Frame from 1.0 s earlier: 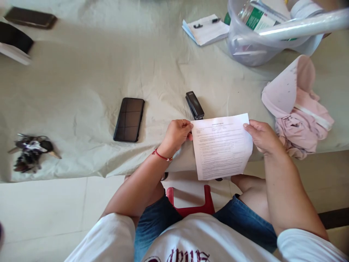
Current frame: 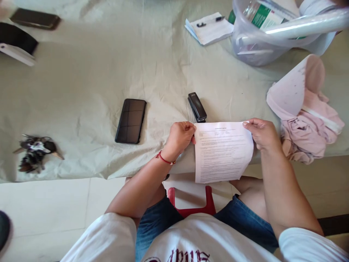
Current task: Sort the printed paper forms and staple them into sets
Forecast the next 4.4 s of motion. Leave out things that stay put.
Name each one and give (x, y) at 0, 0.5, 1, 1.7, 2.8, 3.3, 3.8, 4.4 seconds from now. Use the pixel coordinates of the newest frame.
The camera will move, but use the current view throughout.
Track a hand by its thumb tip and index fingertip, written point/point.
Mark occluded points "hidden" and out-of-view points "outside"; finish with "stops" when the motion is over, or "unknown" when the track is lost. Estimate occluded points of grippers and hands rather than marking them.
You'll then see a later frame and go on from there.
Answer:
printed white paper forms: (222, 151) (223, 150) (221, 152) (221, 154) (222, 150) (229, 147) (229, 147) (226, 149)
left hand: (194, 128)/(196, 132) (194, 130)/(197, 136) (193, 132)/(195, 138) (195, 129)/(196, 135) (191, 126)/(194, 129) (194, 127)/(198, 129) (201, 102)/(192, 100) (205, 105)/(195, 98)
right hand: (240, 122)/(244, 126) (195, 150)/(191, 130) (226, 138)/(226, 122) (229, 123)/(223, 124) (241, 129)/(238, 130) (241, 125)/(242, 125) (241, 122)/(243, 123) (239, 126)/(240, 126)

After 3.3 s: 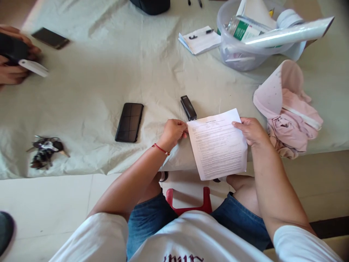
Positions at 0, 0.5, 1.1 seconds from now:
left hand: (186, 127)/(189, 129) (191, 105)/(184, 103) (196, 107)/(186, 101)

